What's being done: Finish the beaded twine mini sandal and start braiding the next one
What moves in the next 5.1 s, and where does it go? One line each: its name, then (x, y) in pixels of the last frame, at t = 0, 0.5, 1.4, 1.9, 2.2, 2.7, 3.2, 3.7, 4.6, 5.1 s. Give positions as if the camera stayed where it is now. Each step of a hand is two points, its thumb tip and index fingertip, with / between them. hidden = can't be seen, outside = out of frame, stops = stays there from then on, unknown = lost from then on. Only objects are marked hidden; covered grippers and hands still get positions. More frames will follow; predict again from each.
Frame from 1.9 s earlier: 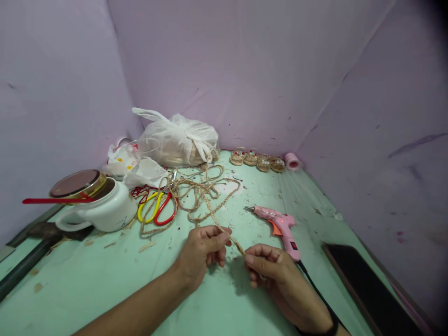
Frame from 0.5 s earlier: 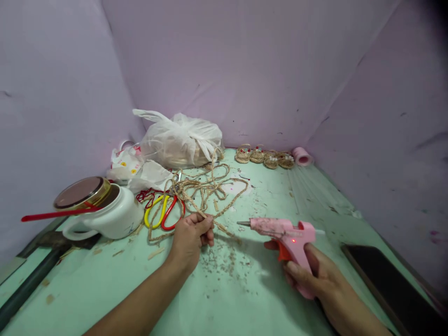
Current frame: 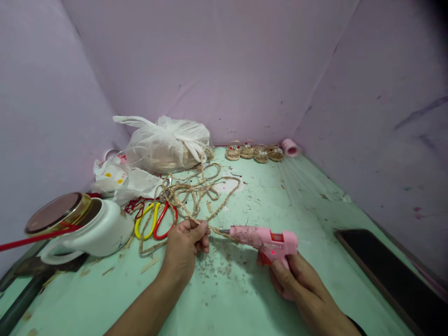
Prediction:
braided jute twine: (218, 231) (217, 232) (217, 230) (219, 230) (219, 230) (223, 232) (225, 232) (224, 232) (234, 241) (240, 245)
pink hot glue gun: (270, 243) (267, 242) (268, 244) (276, 245) (279, 246) (288, 250) (288, 249) (291, 194) (279, 194) (279, 194)
left hand: (212, 222)/(203, 229) (212, 224)/(204, 230) (211, 222)/(204, 230) (211, 223)/(204, 228) (211, 223)/(204, 229) (211, 223)/(203, 228) (213, 223)/(204, 228) (209, 223)/(202, 226) (216, 231)/(212, 233) (229, 239)/(222, 249)
right hand: (273, 261)/(263, 263) (267, 262)/(262, 269) (270, 262)/(266, 270) (277, 265)/(267, 263) (280, 265)/(266, 252) (288, 269)/(272, 255) (288, 270)/(280, 269) (285, 197)/(288, 208) (244, 251)/(245, 249) (252, 242)/(252, 241)

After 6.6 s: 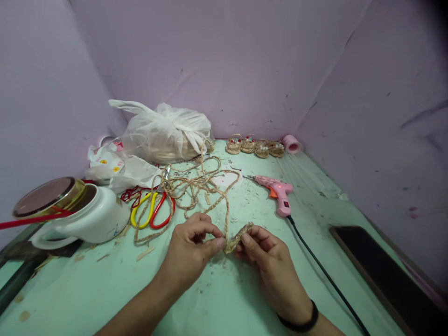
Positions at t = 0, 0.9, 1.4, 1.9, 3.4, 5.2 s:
braided jute twine: (234, 243) (257, 231) (253, 235) (250, 241) (253, 232) (250, 233)
crumpled white tissue: (139, 172) (139, 172) (126, 175) (147, 176) (183, 204) (148, 194)
scissors with yellow and red handles: (155, 205) (155, 205) (155, 205) (155, 205) (156, 191) (155, 181)
left hand: (225, 240)/(222, 241) (167, 193)/(164, 184) (152, 166)/(138, 149) (151, 180)/(145, 178) (186, 211)/(187, 199) (166, 164)/(152, 142)
right hand: (239, 234)/(241, 238) (262, 229)/(266, 229) (260, 235)/(259, 233) (256, 238)/(254, 239) (262, 228)/(263, 230) (260, 229)/(260, 229)

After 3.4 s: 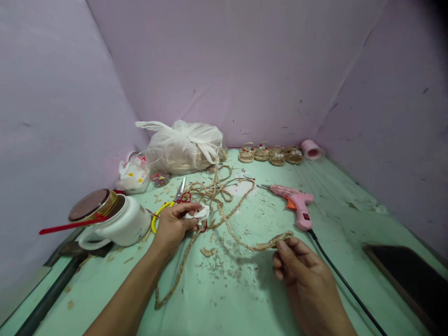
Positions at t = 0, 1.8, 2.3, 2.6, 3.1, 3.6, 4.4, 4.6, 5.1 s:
braided jute twine: (267, 245) (265, 246) (264, 246) (264, 246) (263, 246) (258, 252) (250, 261) stops
crumpled white tissue: (198, 213) (167, 203) stops
scissors with yellow and red handles: (174, 201) (173, 192) stops
left hand: (200, 220)/(201, 208) (182, 176)/(170, 157) (193, 225)/(192, 224) (193, 209)/(189, 206) (251, 257)/(254, 276) (246, 247)/(243, 253) (248, 255)/(249, 261) (249, 259)/(249, 260) (252, 267)/(241, 264)

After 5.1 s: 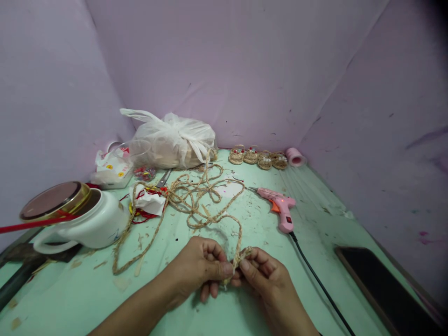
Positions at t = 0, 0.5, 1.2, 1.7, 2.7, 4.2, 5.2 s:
braided jute twine: (236, 263) (228, 273) (201, 298) (207, 286) (209, 284) (214, 287) (216, 283)
left hand: (239, 271)/(226, 268) (228, 279)/(222, 284) (184, 296)/(183, 305) (183, 320)/(194, 322) (178, 326)/(190, 324) (201, 296)/(206, 291) (209, 293)/(216, 271)
right hand: (237, 260)/(239, 264) (241, 253)/(238, 242) (219, 293)/(207, 297) (239, 267)/(216, 266) (222, 268)/(215, 278) (230, 290)/(222, 288) (230, 286)/(222, 290)

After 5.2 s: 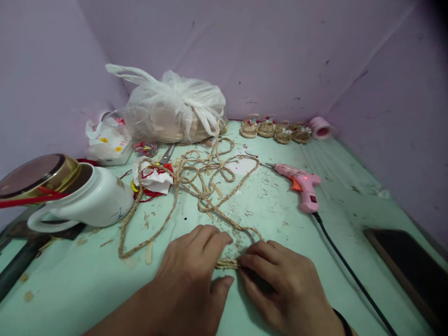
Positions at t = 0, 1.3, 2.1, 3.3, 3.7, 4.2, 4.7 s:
braided jute twine: (231, 264) (240, 266) (228, 267) (226, 266) (226, 267) (232, 273) (232, 273)
left hand: (223, 274)/(230, 252) (226, 276)/(230, 281) (208, 253)/(214, 258) (192, 240)/(198, 243) (197, 232)/(188, 244) (218, 237)/(233, 253) (226, 261)/(224, 250)
right hand: (247, 268)/(238, 271) (251, 272)/(241, 271) (244, 271)/(235, 272) (244, 271)/(235, 274) (245, 272)/(236, 273) (253, 274)/(242, 258) (244, 284)/(235, 268)

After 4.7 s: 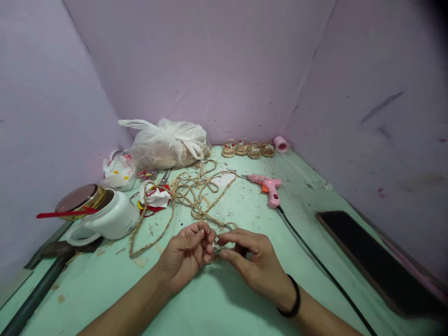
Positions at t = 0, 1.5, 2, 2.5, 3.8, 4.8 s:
braided jute twine: (218, 256) (218, 256) (218, 256) (218, 256) (216, 253) (259, 205)
left hand: (206, 235)/(207, 232) (175, 211)/(166, 227) (198, 231)/(200, 231) (207, 243)/(208, 242) (211, 264)/(212, 266) (207, 224)/(212, 229)
right hand: (221, 251)/(215, 242) (232, 332)/outside unknown

